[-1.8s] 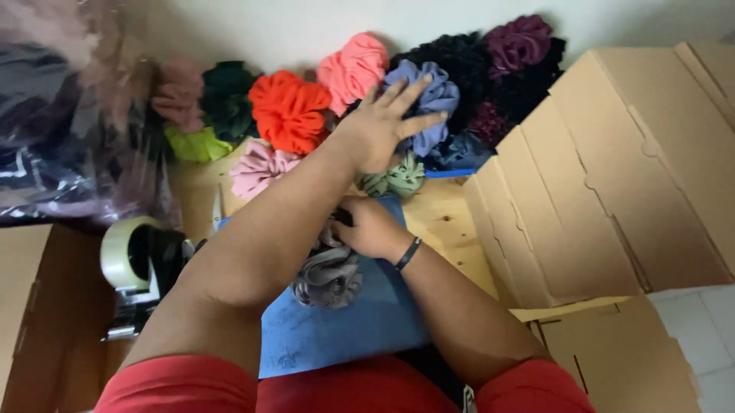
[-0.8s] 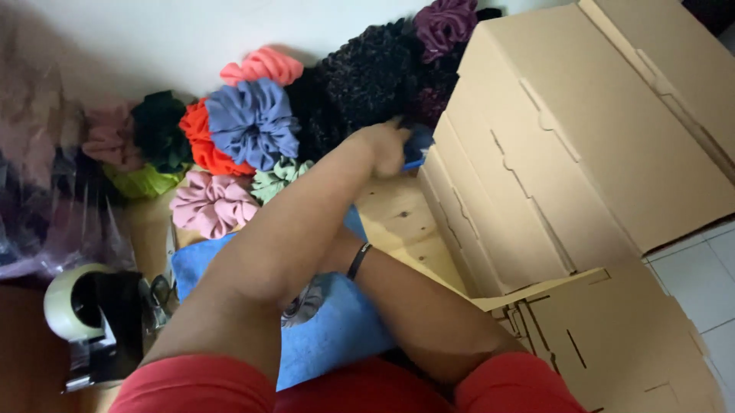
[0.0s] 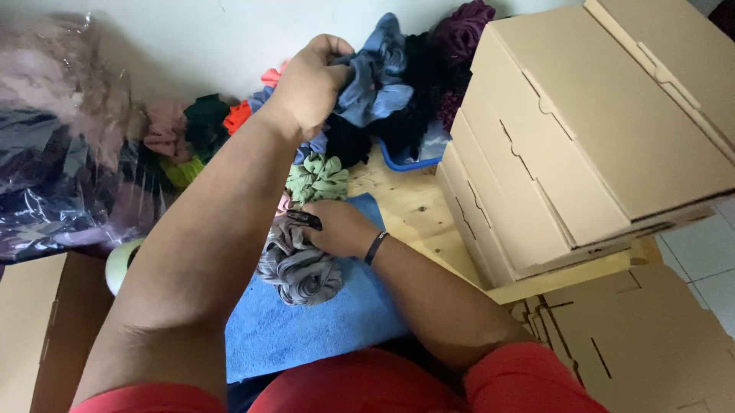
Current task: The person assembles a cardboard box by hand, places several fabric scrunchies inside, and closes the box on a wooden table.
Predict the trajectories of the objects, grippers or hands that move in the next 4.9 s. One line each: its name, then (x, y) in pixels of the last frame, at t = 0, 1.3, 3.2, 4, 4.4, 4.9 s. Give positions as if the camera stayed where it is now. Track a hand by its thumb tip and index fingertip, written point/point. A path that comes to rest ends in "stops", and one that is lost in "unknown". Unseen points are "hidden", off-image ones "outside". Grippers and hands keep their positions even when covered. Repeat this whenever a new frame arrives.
dark slate-blue satin scrunchie: (374, 76) (371, 204) (371, 204) (371, 204) (371, 204) (376, 233)
silver-grey satin scrunchie: (301, 268) (298, 261) (278, 278) (282, 242) (273, 250) (268, 245)
mauve satin scrunchie: hidden hidden (312, 289) (321, 257) stops
black thread snips: (304, 219) (306, 217) (284, 233) (309, 203) (352, 161) (369, 200)
right hand: (300, 229)/(303, 213) (298, 228)/(298, 205) (274, 252)/(281, 238) (300, 203)/(302, 204) (347, 171)/(353, 176) (370, 211)/(374, 198)

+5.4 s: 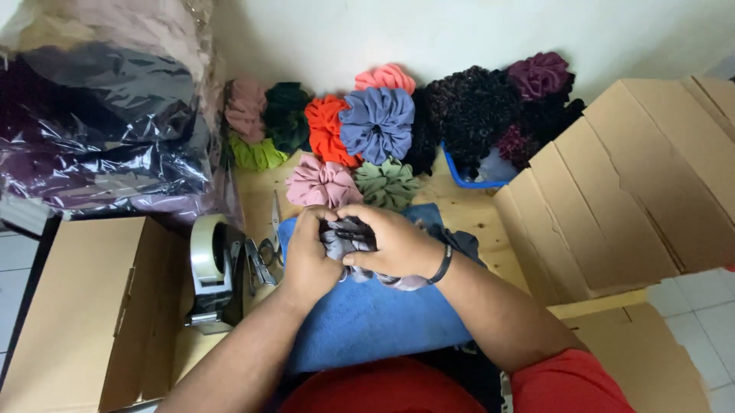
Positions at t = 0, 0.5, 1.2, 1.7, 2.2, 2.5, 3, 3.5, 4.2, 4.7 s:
silver-grey satin scrunchie: (347, 242) (362, 244) (351, 228) (336, 215) (321, 201) (317, 199) (334, 210) (341, 235) (356, 242) (384, 242)
mauve satin scrunchie: (402, 279) (402, 279) (402, 279) (402, 279) (406, 244) (366, 284) (333, 324) stops
black thread snips: (354, 229) (376, 212) (402, 198) (399, 194) (430, 236) (393, 258) (382, 196) (388, 214) (380, 233) (402, 208)
left hand: (341, 243)/(334, 218) (360, 252)/(364, 239) (347, 241)/(353, 224) (338, 226)/(317, 194) (322, 220)/(294, 187) (317, 216)/(291, 185) (333, 224)/(310, 185) (338, 240)/(327, 206) (355, 238)/(347, 231) (377, 280)/(377, 266)
right hand: (346, 259)/(340, 212) (364, 217)/(359, 203) (410, 173)/(391, 180) (392, 198)/(380, 203) (419, 254)/(432, 227) (392, 276)/(386, 247) (375, 193)/(369, 205) (377, 221)/(381, 216) (366, 245)/(360, 212) (378, 208)/(375, 201)

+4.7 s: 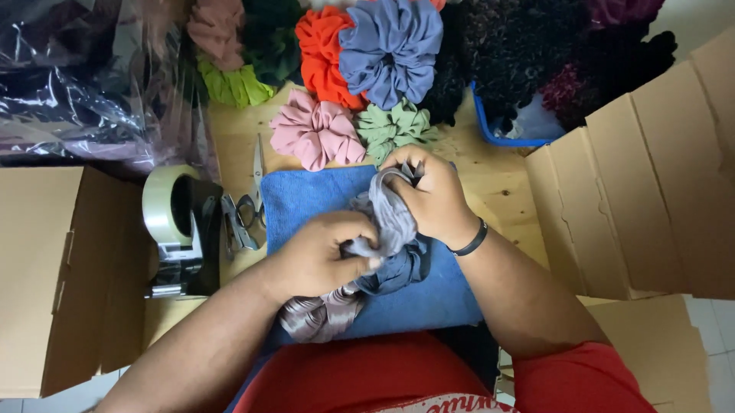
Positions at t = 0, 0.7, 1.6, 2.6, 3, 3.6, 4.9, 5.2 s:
silver-grey satin scrunchie: (386, 216) (348, 179) (357, 190) (353, 190) (366, 193) (387, 215) (394, 229) (394, 230)
black thread snips: (412, 173) (411, 146) (419, 176) (421, 175) (409, 178) (429, 148) (430, 190) (455, 179)
left hand: (373, 261)/(374, 247) (346, 206)/(362, 190) (353, 226)/(349, 167) (353, 225)/(349, 181) (369, 234)/(365, 216) (374, 258)/(368, 260) (377, 265)/(367, 270) (377, 266)/(366, 270)
right hand: (382, 170)/(379, 162) (415, 152)/(397, 127) (398, 175)/(391, 149) (401, 168)/(383, 160) (387, 174)/(381, 172) (429, 148)/(409, 142) (410, 192)/(402, 184) (428, 174)/(418, 173)

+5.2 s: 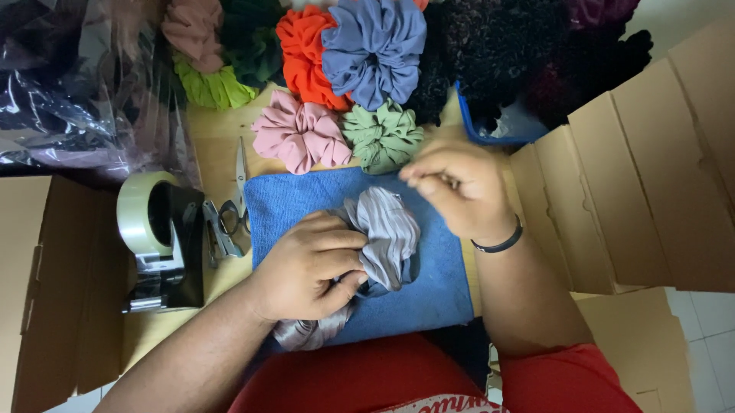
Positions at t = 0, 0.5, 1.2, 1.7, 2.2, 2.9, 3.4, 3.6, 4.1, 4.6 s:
silver-grey satin scrunchie: (384, 233) (385, 233) (383, 231) (366, 214) (356, 228) (335, 224) (341, 207) (360, 187) (336, 190) (340, 199)
black thread snips: (443, 180) (419, 188) (436, 171) (414, 204) (385, 215) (369, 216) (385, 191) (400, 171) (379, 203) (386, 215)
left hand: (367, 270)/(356, 275) (368, 271)/(357, 275) (365, 269)/(355, 271) (336, 230)/(335, 222) (350, 223)/(344, 222) (297, 188)/(318, 199) (320, 210)/(296, 169) (375, 258)/(345, 189) (338, 225)/(307, 151) (349, 227)/(322, 152)
right hand: (416, 176)/(406, 175) (401, 191)/(392, 182) (431, 176)/(410, 158) (385, 206)/(388, 209) (370, 211)/(358, 204) (351, 228)/(334, 195) (355, 205)/(354, 185) (366, 188)/(364, 168) (351, 219)/(353, 187) (367, 221)/(341, 198)

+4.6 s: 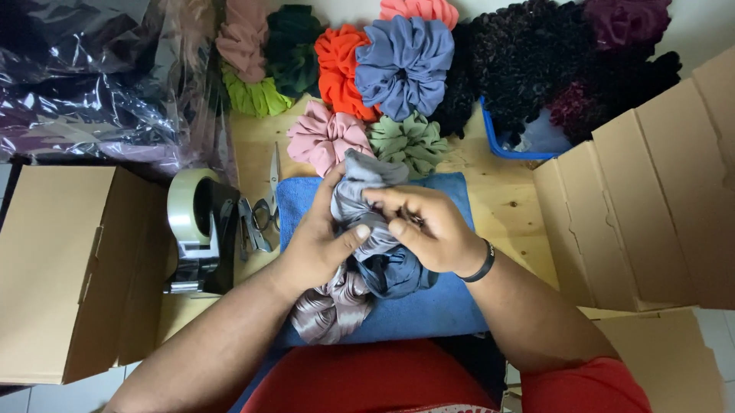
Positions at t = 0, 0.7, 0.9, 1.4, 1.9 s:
black thread snips: (409, 217) (400, 237) (412, 222) (424, 202) (426, 186)
left hand: (373, 227)/(351, 157) (358, 225)/(350, 159) (367, 231)/(351, 158) (383, 239)/(381, 221) (375, 234)/(374, 219)
right hand: (391, 221)/(367, 199) (385, 238)/(366, 244) (401, 225)/(378, 228) (413, 210)/(394, 196) (417, 197)/(401, 177)

